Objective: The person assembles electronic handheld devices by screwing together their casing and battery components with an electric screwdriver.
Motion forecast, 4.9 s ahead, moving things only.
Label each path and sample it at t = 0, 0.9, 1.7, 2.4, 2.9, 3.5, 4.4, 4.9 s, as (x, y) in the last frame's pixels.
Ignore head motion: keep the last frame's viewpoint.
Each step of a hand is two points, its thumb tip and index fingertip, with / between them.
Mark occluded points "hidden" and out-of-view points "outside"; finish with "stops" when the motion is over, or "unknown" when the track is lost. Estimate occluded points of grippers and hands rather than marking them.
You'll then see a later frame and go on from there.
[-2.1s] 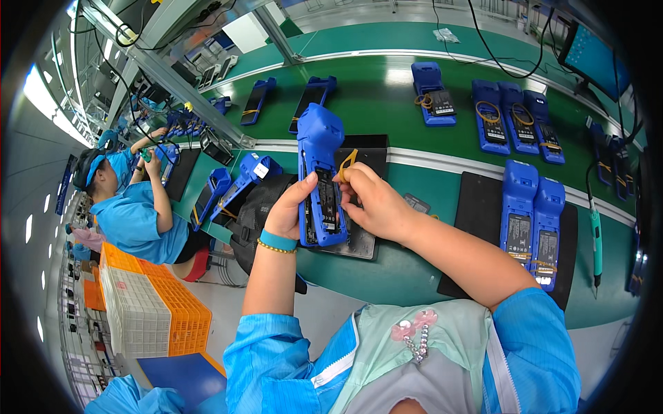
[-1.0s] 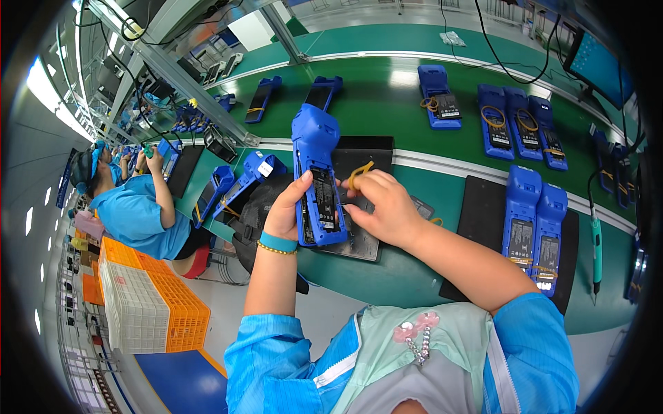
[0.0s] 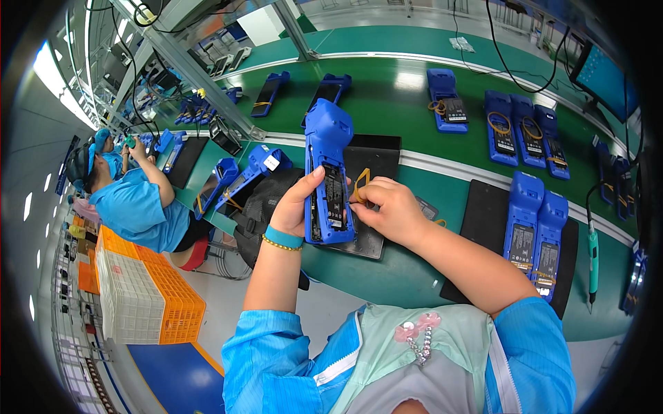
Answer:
blue handheld terminal: (328, 175) (329, 176) (321, 174) (298, 164) (319, 164) (441, 217) (532, 249) (522, 221)
black battery: (335, 197) (334, 197) (326, 195) (307, 195) (329, 190) (440, 238) (530, 270) (538, 249)
yellow rubber band: (360, 183) (354, 187) (358, 175) (357, 210) (397, 177) (491, 238) (576, 276) (570, 259)
left hand: (314, 168)/(342, 170) (319, 166)/(343, 173) (304, 165)/(336, 170) (258, 180)/(329, 151) (289, 172)/(336, 147) (402, 200)/(466, 200) (517, 237)/(544, 244) (536, 249)/(541, 224)
right hand: (356, 209)/(359, 203) (357, 210)/(358, 205) (372, 199)/(365, 192) (349, 224)/(340, 221) (370, 207)/(373, 184) (448, 302)/(473, 246) (514, 319)/(550, 275) (532, 283)/(560, 242)

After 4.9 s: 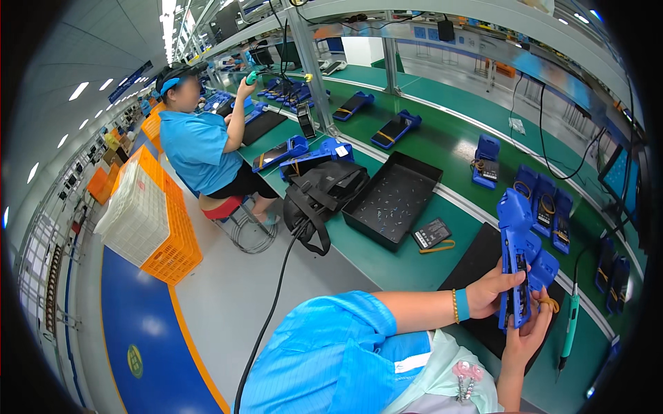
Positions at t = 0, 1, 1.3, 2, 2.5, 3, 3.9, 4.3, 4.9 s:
blue handheld terminal: (515, 257) (509, 256) (509, 270) (506, 294) (502, 315) (514, 301) (511, 287) (504, 270) (508, 256)
black battery: (523, 285) (544, 320) (508, 302) (491, 317) (477, 335) (491, 324) (498, 306) (503, 289) (515, 282)
yellow rubber band: (549, 304) (583, 337) (537, 314) (543, 321) (521, 321) (525, 323) (529, 328) (519, 314) (516, 289)
left hand: (521, 273)/(530, 264) (497, 286)/(526, 246) (499, 315)/(526, 262) (500, 303)/(525, 298) (488, 327)/(512, 327) (503, 311)/(530, 312) (505, 290)/(527, 290) (506, 275)/(521, 271) (514, 276)/(524, 250)
right hand: (511, 316)/(544, 290) (528, 357)/(574, 323) (496, 339)/(530, 308) (526, 335)/(527, 333) (498, 344)/(506, 341) (522, 338)/(531, 324) (530, 351)/(531, 342) (492, 355)/(525, 309) (477, 344)/(504, 312)

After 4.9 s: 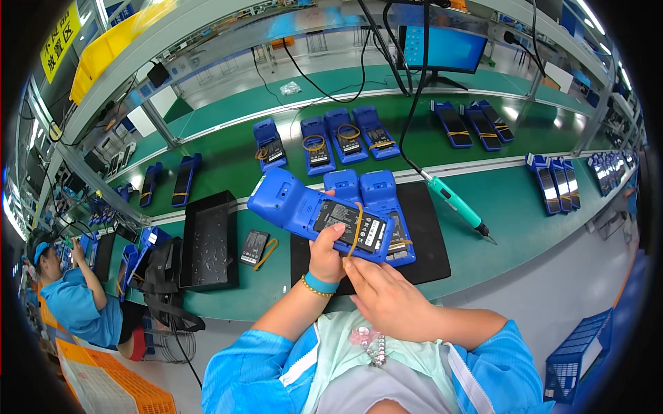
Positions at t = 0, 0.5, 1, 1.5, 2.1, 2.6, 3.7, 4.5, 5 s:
blue handheld terminal: (319, 214) (338, 199) (482, 144) (404, 129) stops
black battery: (350, 225) (362, 231) (501, 163) (411, 135) stops
yellow rubber band: (355, 230) (371, 251) (400, 175) (412, 138) stops
blue handheld terminal: (386, 214) (386, 214) (386, 214) (386, 214) (386, 215) (328, 212) (175, 222) (173, 232) (180, 239)
yellow rubber band: (400, 245) (400, 245) (400, 245) (400, 245) (391, 245) (358, 236) hidden (185, 257) (193, 262)
left hand: (337, 226)/(334, 194) (367, 228)/(363, 195) (369, 258)/(361, 210) (341, 261)/(339, 222) (354, 271)/(357, 233) (300, 215)/(352, 211) (166, 229)/(175, 218) (153, 229)/(182, 222) (166, 230)/(186, 227)
right hand: (359, 300)/(349, 264) (367, 268)/(365, 195) (496, 197)/(495, 147) (402, 151)/(418, 125) (382, 275)/(402, 219) (356, 268)/(379, 202) (191, 258)/(190, 251) (198, 260)/(192, 249) (200, 259)/(201, 254)

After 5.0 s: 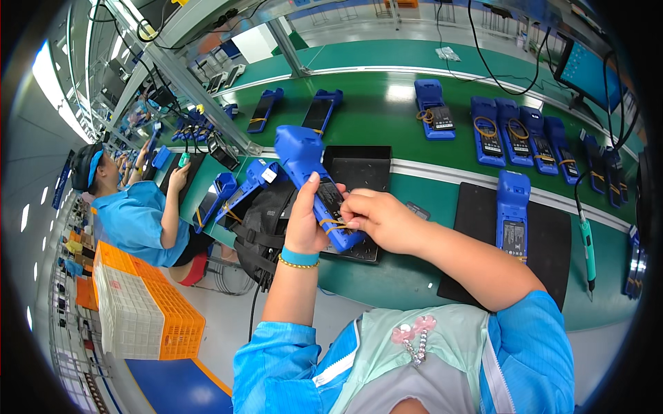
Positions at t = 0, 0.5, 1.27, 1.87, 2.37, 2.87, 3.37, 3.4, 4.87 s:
blue handheld terminal: (316, 188) (308, 188) (303, 190) (303, 191) (309, 195) (307, 183) (314, 172) (314, 172) (318, 177)
yellow rubber band: (334, 225) (334, 226) (340, 239) (347, 203) (340, 220) hidden hidden hidden (349, 196)
left hand: (304, 175)/(332, 177) (302, 176)/(323, 179) (297, 183)/(311, 172) (276, 179)/(317, 166) (284, 182)/(320, 186) (324, 177)/(305, 180) (338, 172)/(294, 168) (337, 173)/(294, 168) (342, 179)/(299, 172)
right hand: (345, 224)/(349, 219) (338, 254)/(358, 235) (337, 256)/(362, 249) (345, 248)/(345, 209) (349, 249)/(340, 224) (351, 231)/(347, 212) (350, 221)/(354, 219) (349, 221)/(353, 219) (342, 208)/(353, 190)

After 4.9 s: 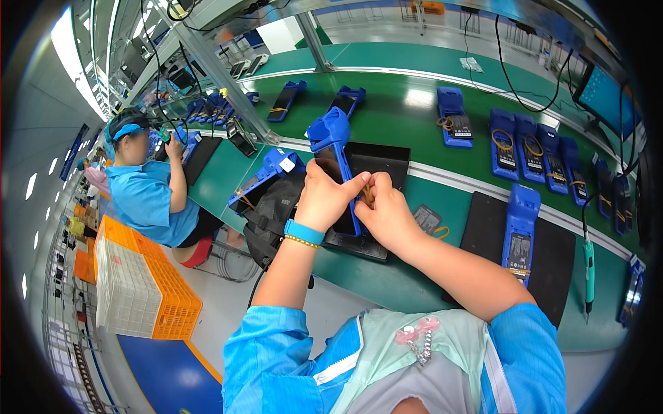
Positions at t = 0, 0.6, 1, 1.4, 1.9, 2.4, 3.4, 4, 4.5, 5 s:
left hand: (361, 176)/(318, 166) (367, 179)/(317, 165) (362, 178)/(315, 164) (368, 178)/(321, 163) (353, 172)/(318, 164) (301, 167)/(343, 160) (315, 177)/(353, 158) (306, 179)/(346, 159) (312, 183)/(344, 158) (328, 188)/(347, 160)
right hand: (359, 204)/(370, 188) (360, 203)/(370, 191) (359, 203)/(368, 193) (358, 202)/(367, 191) (362, 199)/(376, 184) (354, 204)/(348, 208) (353, 191)/(350, 207) (355, 202)/(351, 209) (361, 210)/(362, 204) (361, 212)/(362, 206)

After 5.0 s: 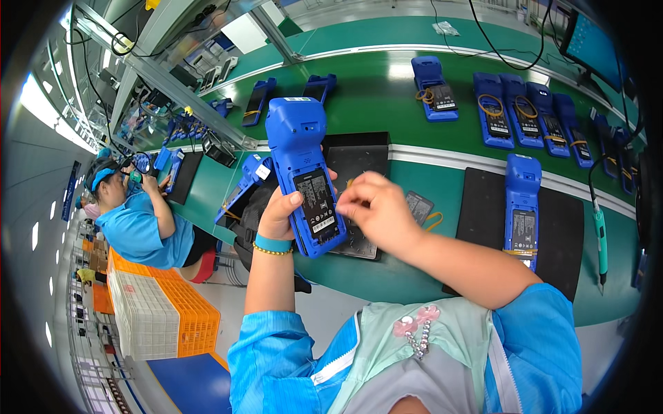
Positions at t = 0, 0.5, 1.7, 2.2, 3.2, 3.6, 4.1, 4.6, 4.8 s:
blue handheld terminal: (305, 176) (311, 175) (306, 178) (309, 178) (315, 175) (320, 174) (323, 175) (327, 176) (329, 176)
yellow rubber band: (350, 185) hidden hidden hidden hidden (362, 201) hidden hidden hidden
left hand: (297, 196)/(318, 157) (305, 203)/(326, 166) (281, 208)/(324, 154) (285, 208)/(326, 155) (313, 198)/(330, 168) (326, 198)/(329, 164) (330, 198)/(330, 165) (339, 200)/(335, 166) (346, 202)/(338, 165)

